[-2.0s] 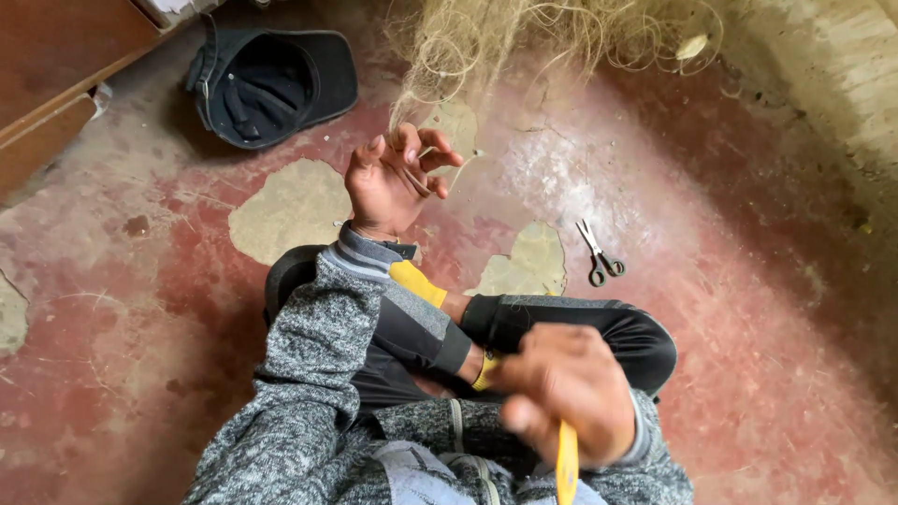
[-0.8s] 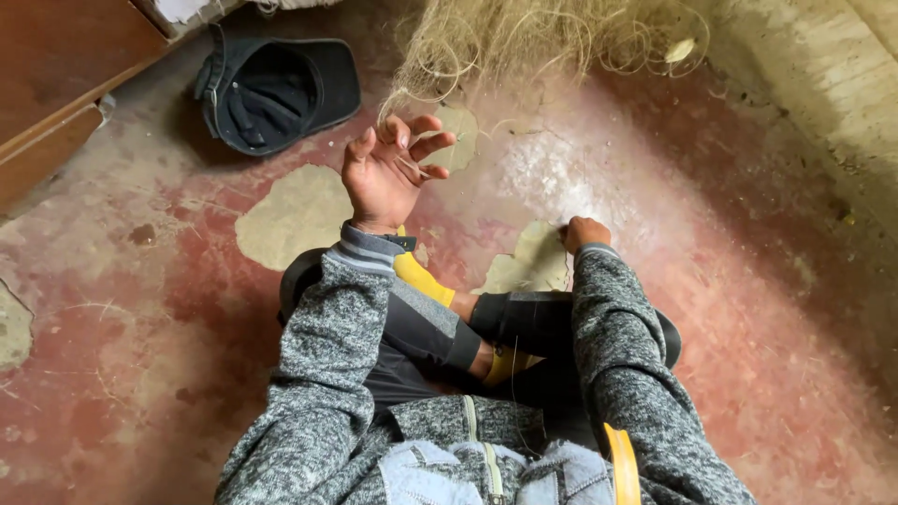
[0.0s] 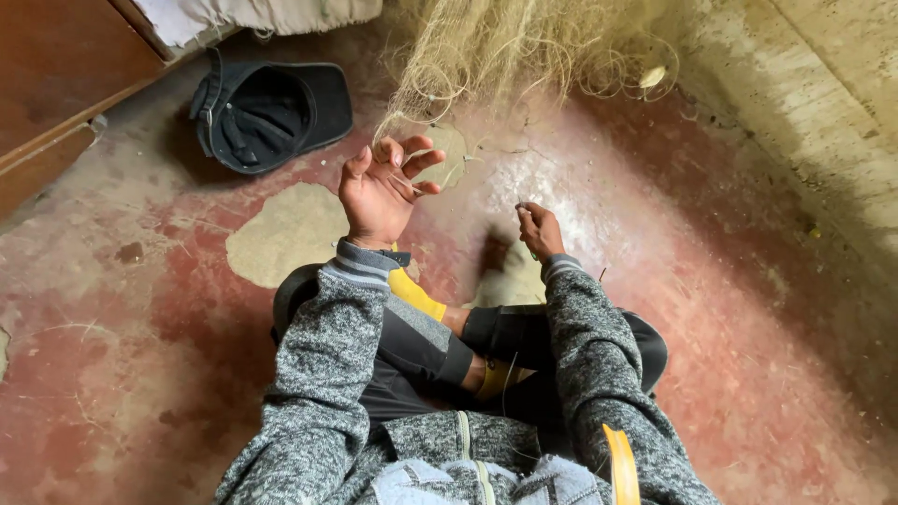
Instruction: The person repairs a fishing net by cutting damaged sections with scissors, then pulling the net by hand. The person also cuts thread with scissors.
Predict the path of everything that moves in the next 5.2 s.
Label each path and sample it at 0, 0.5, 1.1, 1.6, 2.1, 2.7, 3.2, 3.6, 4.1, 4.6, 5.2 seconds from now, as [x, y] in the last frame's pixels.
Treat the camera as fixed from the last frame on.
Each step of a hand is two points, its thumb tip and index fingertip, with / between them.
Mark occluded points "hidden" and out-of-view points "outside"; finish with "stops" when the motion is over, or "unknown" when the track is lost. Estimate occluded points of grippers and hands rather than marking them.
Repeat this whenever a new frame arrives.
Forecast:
black-handled scissors: [521, 209] [510, 212] [506, 227] [499, 214] [492, 211] [497, 206] [533, 209] [517, 206] [536, 206] [534, 191] [525, 211]
pale yellow fishing net: [494, 48] [501, 45] [498, 53] [489, 59] [496, 55] [503, 53] [510, 56] [515, 55] [521, 57] [532, 63] [529, 64]
left hand: [366, 147]/[394, 165] [372, 147]/[403, 169] [368, 147]/[402, 171] [379, 155]/[411, 175] [374, 154]/[415, 177] [385, 161]/[431, 183] [410, 175]/[445, 196] [413, 176]/[445, 200] [418, 180]/[450, 203] [415, 173]/[451, 199] [403, 168]/[442, 194]
right hand: [521, 211]/[515, 209] [506, 210]/[507, 205] [503, 252]/[508, 230] [492, 233]/[499, 204] [494, 261]/[480, 209] [500, 272]/[483, 221] [542, 278]/[510, 222] [525, 267]/[502, 221] [542, 271]/[512, 220] [531, 253]/[512, 202] [527, 269]/[507, 220]

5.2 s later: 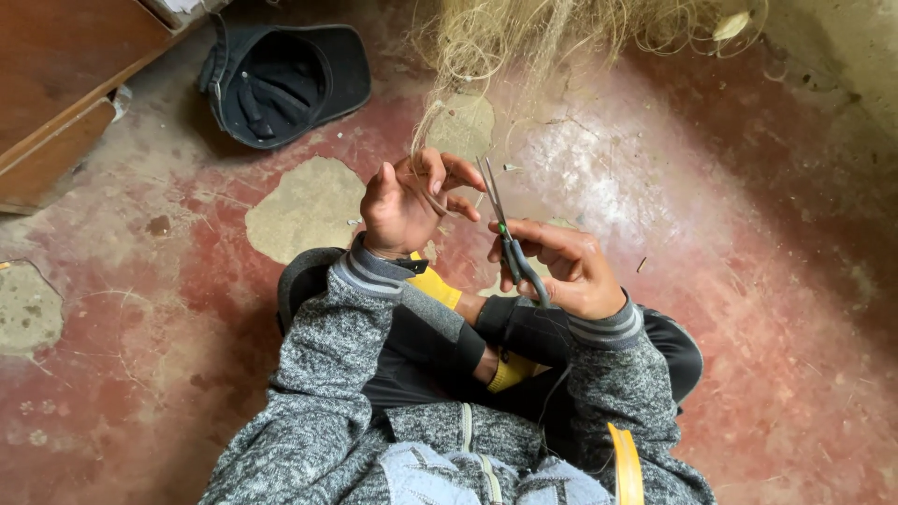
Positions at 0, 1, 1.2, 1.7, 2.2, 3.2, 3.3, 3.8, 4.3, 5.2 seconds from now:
black-handled scissors: [504, 233] [522, 234] [526, 225] [523, 215] [511, 229] [513, 214] [510, 215] [504, 211] [516, 211] [515, 216]
right hand: [516, 289]/[498, 229] [537, 292]/[511, 237] [540, 287]/[514, 225] [536, 277]/[513, 216] [527, 286]/[503, 229] [524, 275]/[503, 214] [519, 277]/[502, 217] [505, 273]/[498, 211] [529, 271]/[505, 208] [534, 275]/[503, 215]

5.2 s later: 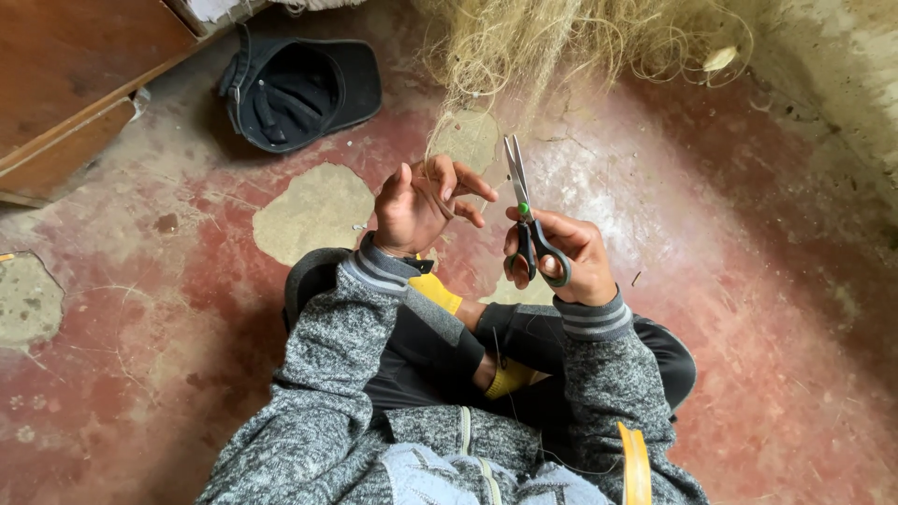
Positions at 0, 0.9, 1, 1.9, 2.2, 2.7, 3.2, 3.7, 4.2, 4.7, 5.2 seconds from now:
black-handled scissors: [525, 213] [523, 212] [523, 212] [509, 229] [507, 229] [505, 229] [504, 229] [516, 220] [520, 209] [524, 197] [519, 208]
right hand: [541, 268]/[512, 213] [541, 264]/[513, 212] [540, 265]/[512, 213] [512, 283]/[500, 230] [510, 282]/[499, 229] [508, 279]/[497, 227] [507, 280]/[498, 232] [513, 272]/[505, 223] [523, 265]/[508, 210] [520, 251]/[512, 198] [515, 264]/[510, 212]

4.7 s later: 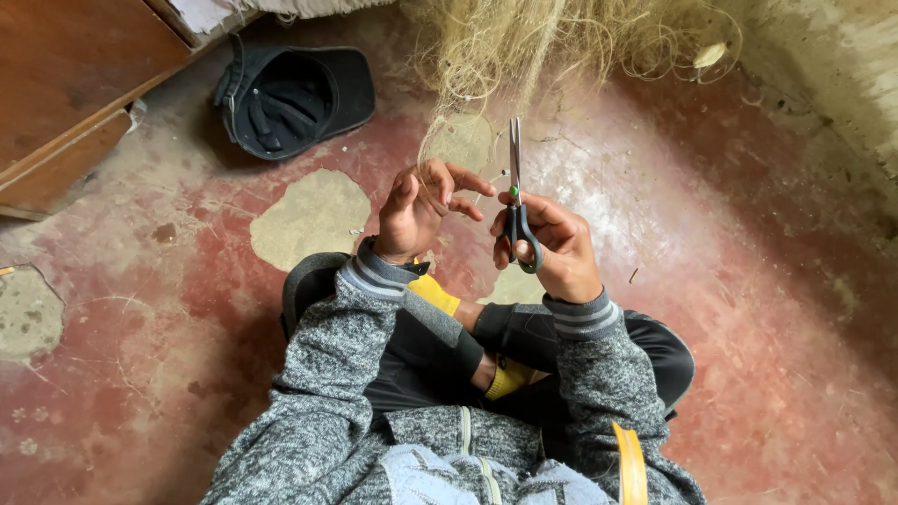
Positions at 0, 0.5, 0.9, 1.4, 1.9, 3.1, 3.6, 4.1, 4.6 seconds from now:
black-handled scissors: [515, 196] [510, 207] [505, 207] [522, 198] [534, 201] [546, 197] [545, 186] [538, 182] [562, 193]
pale yellow fishing net: [530, 45] [530, 44] [527, 46] [531, 46] [530, 45] [532, 39] [518, 26] [520, 25] [531, 20]
left hand: [409, 177]/[444, 204] [408, 176]/[443, 203] [409, 176]/[442, 203] [410, 179]/[442, 204] [408, 178]/[443, 204] [494, 144]/[512, 122] [458, 128]/[474, 127] [471, 130]/[464, 123] [436, 149]/[451, 128]
right hand: [511, 250]/[503, 197] [507, 262]/[501, 211] [499, 257]/[495, 209] [518, 254]/[508, 195] [533, 262]/[522, 197] [569, 263]/[525, 199] [574, 244]/[532, 189] [568, 238]/[523, 187] [537, 236]/[554, 175]

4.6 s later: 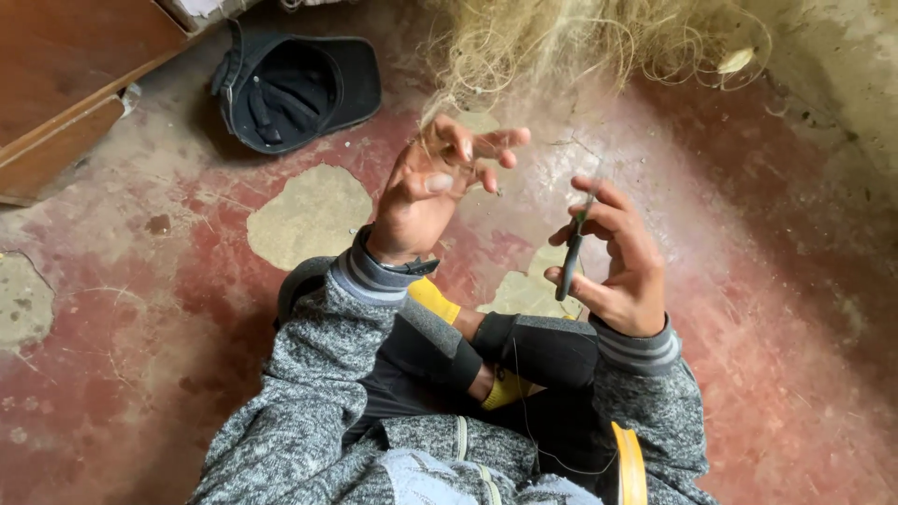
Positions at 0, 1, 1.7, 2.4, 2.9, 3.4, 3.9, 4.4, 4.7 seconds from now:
black-handled scissors: [578, 231] [574, 198] [607, 206] [604, 209] [611, 207] [601, 209] [585, 208] [587, 223] [540, 215]
pale yellow fishing net: [558, 48] [552, 43] [560, 24] [557, 25] [562, 20] [555, 17] [557, 18] [539, 24] [541, 26]
left hand: [444, 182]/[462, 158] [466, 144]/[478, 99] [447, 129]/[454, 118] [455, 109]/[457, 132] [451, 124]/[462, 140] [435, 130]/[446, 153] [422, 141]/[436, 162] [439, 177]/[451, 194] [448, 180]/[457, 189]
right hand: [548, 275]/[571, 210] [562, 266]/[559, 199] [591, 269]/[595, 201] [589, 277]/[590, 206] [597, 274]/[599, 203] [588, 271]/[594, 199] [570, 271]/[576, 201] [541, 264]/[579, 204] [528, 239]/[548, 203]

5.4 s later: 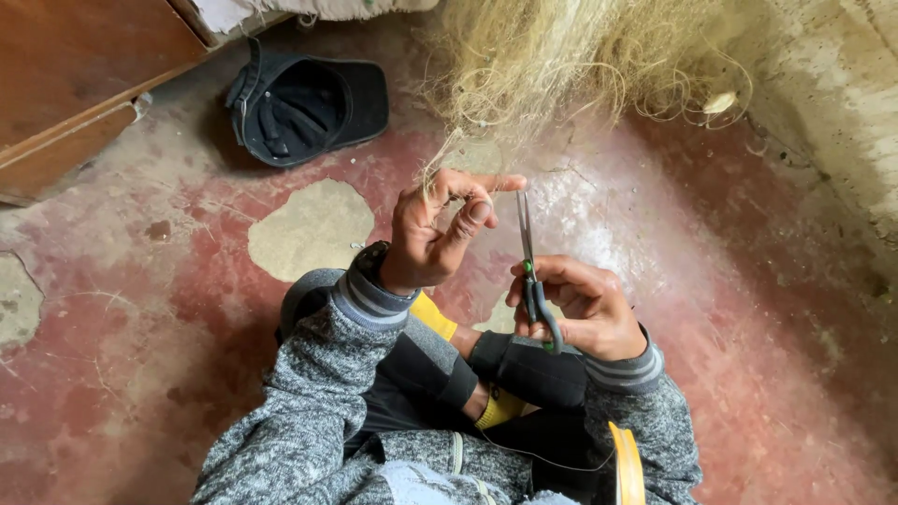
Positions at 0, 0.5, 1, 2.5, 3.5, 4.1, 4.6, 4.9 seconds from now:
black-handled scissors: [530, 272] [529, 262] [530, 259] [528, 288] [598, 227] [606, 226] [603, 228] [602, 233]
pale yellow fishing net: [553, 62] [559, 63] [556, 64] [567, 62] [575, 60] [576, 63] [568, 62] [575, 63]
left hand: [486, 206]/[484, 215] [496, 211]/[492, 216] [490, 202]/[486, 214] [438, 155]/[449, 177] [462, 174]/[472, 191] [457, 173]/[472, 195] [441, 168]/[433, 170] [451, 165]/[446, 156]
right hand: [527, 340]/[517, 278] [527, 325]/[518, 264] [531, 322]/[520, 261] [535, 353]/[523, 298] [603, 295]/[578, 225] [611, 291]/[590, 225] [607, 294]/[590, 231] [606, 298]/[585, 230]

